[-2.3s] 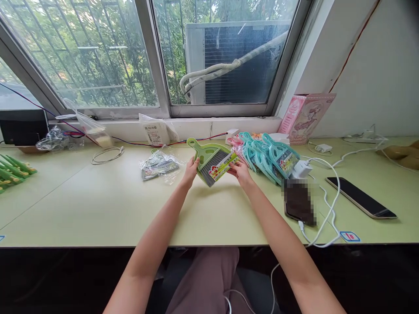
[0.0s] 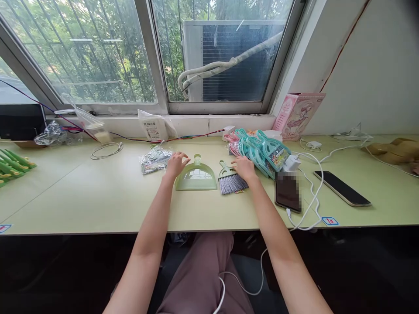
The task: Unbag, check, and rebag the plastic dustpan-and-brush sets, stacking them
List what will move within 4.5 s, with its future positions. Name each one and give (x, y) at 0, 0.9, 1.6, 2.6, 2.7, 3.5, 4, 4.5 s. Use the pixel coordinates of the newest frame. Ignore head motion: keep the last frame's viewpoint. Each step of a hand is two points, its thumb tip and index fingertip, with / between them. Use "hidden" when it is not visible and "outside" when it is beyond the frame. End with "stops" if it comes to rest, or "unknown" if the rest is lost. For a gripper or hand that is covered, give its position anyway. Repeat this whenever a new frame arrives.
green plastic dustpan: (196, 177) (195, 162) (215, 165) (209, 162) (206, 161) (199, 162) (205, 162) (212, 159)
green hand brush with grey bristles: (230, 179) (218, 168) (215, 167) (209, 164) (205, 163) (198, 163) (205, 163) (210, 159)
colorful printed label card: (232, 181) (232, 181) (232, 181) (232, 181) (232, 181) (227, 176) (213, 164) (212, 170)
left hand: (191, 160)/(189, 161) (190, 151)/(191, 152) (213, 159)/(212, 153) (203, 155)/(202, 157) (199, 154)/(197, 156) (196, 162)/(192, 156) (202, 162)/(197, 157) (210, 162)/(202, 156)
right hand: (233, 166)/(232, 164) (229, 157)/(223, 152) (221, 155)/(224, 149) (230, 155)/(227, 158) (230, 161)/(233, 160) (232, 176)/(233, 173) (220, 163)/(220, 162) (215, 167)/(220, 170)

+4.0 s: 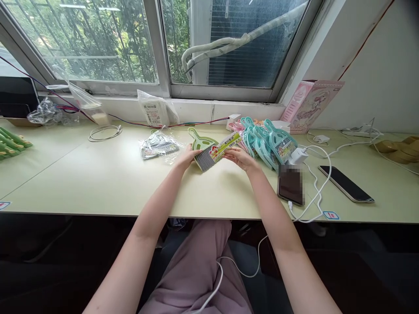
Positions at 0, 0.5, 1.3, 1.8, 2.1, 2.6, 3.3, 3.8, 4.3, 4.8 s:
green plastic dustpan: (208, 150) (214, 148) (213, 144) (216, 143) (219, 142) (222, 146) (216, 156) (217, 145) (211, 143) (219, 134)
green hand brush with grey bristles: (207, 152) (213, 148) (212, 144) (215, 143) (219, 142) (222, 146) (215, 156) (217, 145) (211, 143) (219, 135)
colorful printed label card: (225, 146) (219, 155) (219, 152) (222, 148) (225, 148) (227, 151) (221, 157) (221, 149) (217, 148) (225, 142)
clear plastic bag: (164, 147) (164, 147) (164, 147) (164, 147) (164, 147) (186, 148) (188, 142) (199, 128) (193, 129) (214, 124)
left hand: (204, 150)/(199, 145) (212, 150)/(204, 144) (211, 152)/(202, 141) (205, 141)/(205, 138) (186, 152)/(184, 144) (192, 151)/(196, 148) (187, 144)/(189, 145) (203, 141)/(204, 140) (176, 132)/(195, 131) (198, 132)/(219, 137)
right hand: (223, 151)/(223, 150) (217, 156)/(222, 159) (219, 152)/(220, 150) (221, 151)/(223, 149) (226, 150)/(228, 149) (228, 152)/(231, 150) (223, 158)/(225, 155) (221, 150)/(224, 148) (217, 150)/(219, 148) (224, 144)/(226, 143)

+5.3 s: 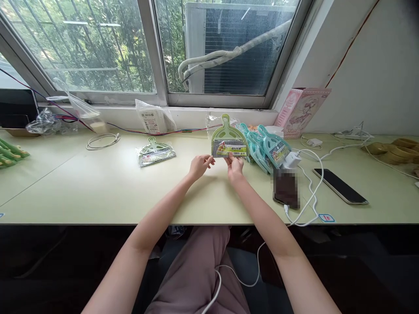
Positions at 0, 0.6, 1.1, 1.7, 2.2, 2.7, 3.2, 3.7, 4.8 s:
green plastic dustpan: (228, 141) (230, 139) (214, 142) (210, 144) (214, 144) (215, 144) (214, 146) (215, 146) (218, 146)
green hand brush with grey bristles: (228, 142) (230, 140) (214, 143) (210, 144) (215, 144) (215, 144) (214, 146) (215, 146) (218, 146)
colorful printed label card: (230, 149) (233, 148) (220, 151) (217, 152) (220, 150) stops
clear plastic bag: (225, 137) (229, 137) (213, 140) (207, 140) (210, 142) (214, 143) (215, 144) stops
left hand: (213, 156)/(215, 164) (219, 159)/(207, 143) (208, 152)/(197, 140) (208, 154)/(211, 149) (214, 157)/(218, 156) (207, 148)/(200, 142) (212, 155)/(207, 148) (214, 157)/(207, 150) (216, 158)/(209, 149)
right hand: (230, 149)/(233, 150) (230, 150)/(234, 148) (216, 154)/(221, 152) (212, 155)/(216, 153) (217, 155)/(220, 154) (218, 154)/(222, 152) (222, 154)/(223, 153) (224, 155)/(224, 153) (231, 153)/(229, 151)

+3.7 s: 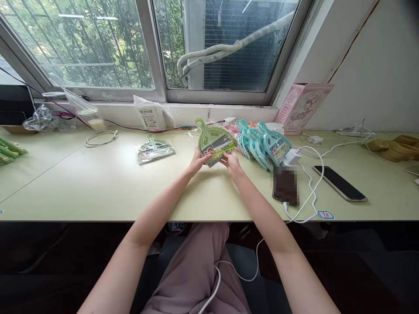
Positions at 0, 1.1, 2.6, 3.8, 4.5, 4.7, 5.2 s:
right hand: (223, 152)/(224, 150) (231, 150)/(229, 148) (230, 146)/(230, 147) (221, 150)/(224, 148) stops

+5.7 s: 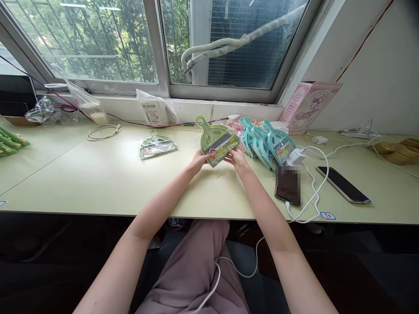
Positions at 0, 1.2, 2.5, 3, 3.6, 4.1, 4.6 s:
green plastic dustpan: (218, 141) (220, 139) (196, 141) (201, 144) (202, 145) (206, 144) (207, 145)
green hand brush with grey bristles: (218, 141) (220, 139) (196, 141) (201, 144) (202, 145) (206, 144) (207, 145)
colorful printed label card: (223, 148) (225, 146) (199, 145) (203, 148) (203, 150) (208, 151) (209, 153)
clear plastic bag: (218, 142) (220, 141) (197, 146) (200, 148) (202, 148) (206, 146) (207, 147)
left hand: (217, 155)/(215, 149) (220, 153)/(218, 150) (188, 149)/(189, 144) (192, 153)/(193, 149) (193, 155)/(195, 151) unknown
right hand: (226, 148)/(226, 147) (228, 146)/(231, 146) (222, 151)/(221, 137) (218, 149)/(219, 152) (221, 148)/(220, 151) (225, 144)/(223, 145) (226, 145)/(228, 140)

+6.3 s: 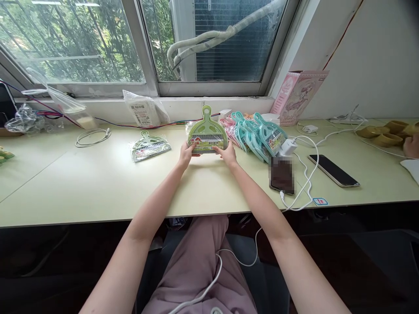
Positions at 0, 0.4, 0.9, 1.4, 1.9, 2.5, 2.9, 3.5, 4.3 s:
green plastic dustpan: (208, 135) (210, 136) (206, 136) (203, 140) (204, 140) (172, 141) (150, 142) (143, 150) (143, 150)
green hand brush with grey bristles: (208, 136) (210, 137) (206, 137) (203, 141) (204, 141) (172, 142) (150, 142) (143, 150) (143, 150)
colorful printed label card: (207, 145) (211, 145) (206, 146) (206, 150) (204, 150) (174, 148) (155, 146) (142, 155) (142, 155)
clear plastic bag: (208, 137) (210, 138) (206, 138) (203, 142) (204, 142) (172, 142) (151, 143) (143, 151) (143, 151)
left hand: (198, 142)/(196, 141) (199, 140)/(198, 143) (194, 140)/(194, 144) (204, 146)/(184, 131) (201, 149)/(190, 131) unknown
right hand: (212, 146)/(221, 141) (218, 143)/(222, 143) (222, 138)/(220, 145) (219, 140)/(217, 146) (218, 142)/(216, 148) (208, 150)/(209, 144) (207, 157)/(206, 148) (226, 145)/(219, 137) (266, 144)/(264, 135)

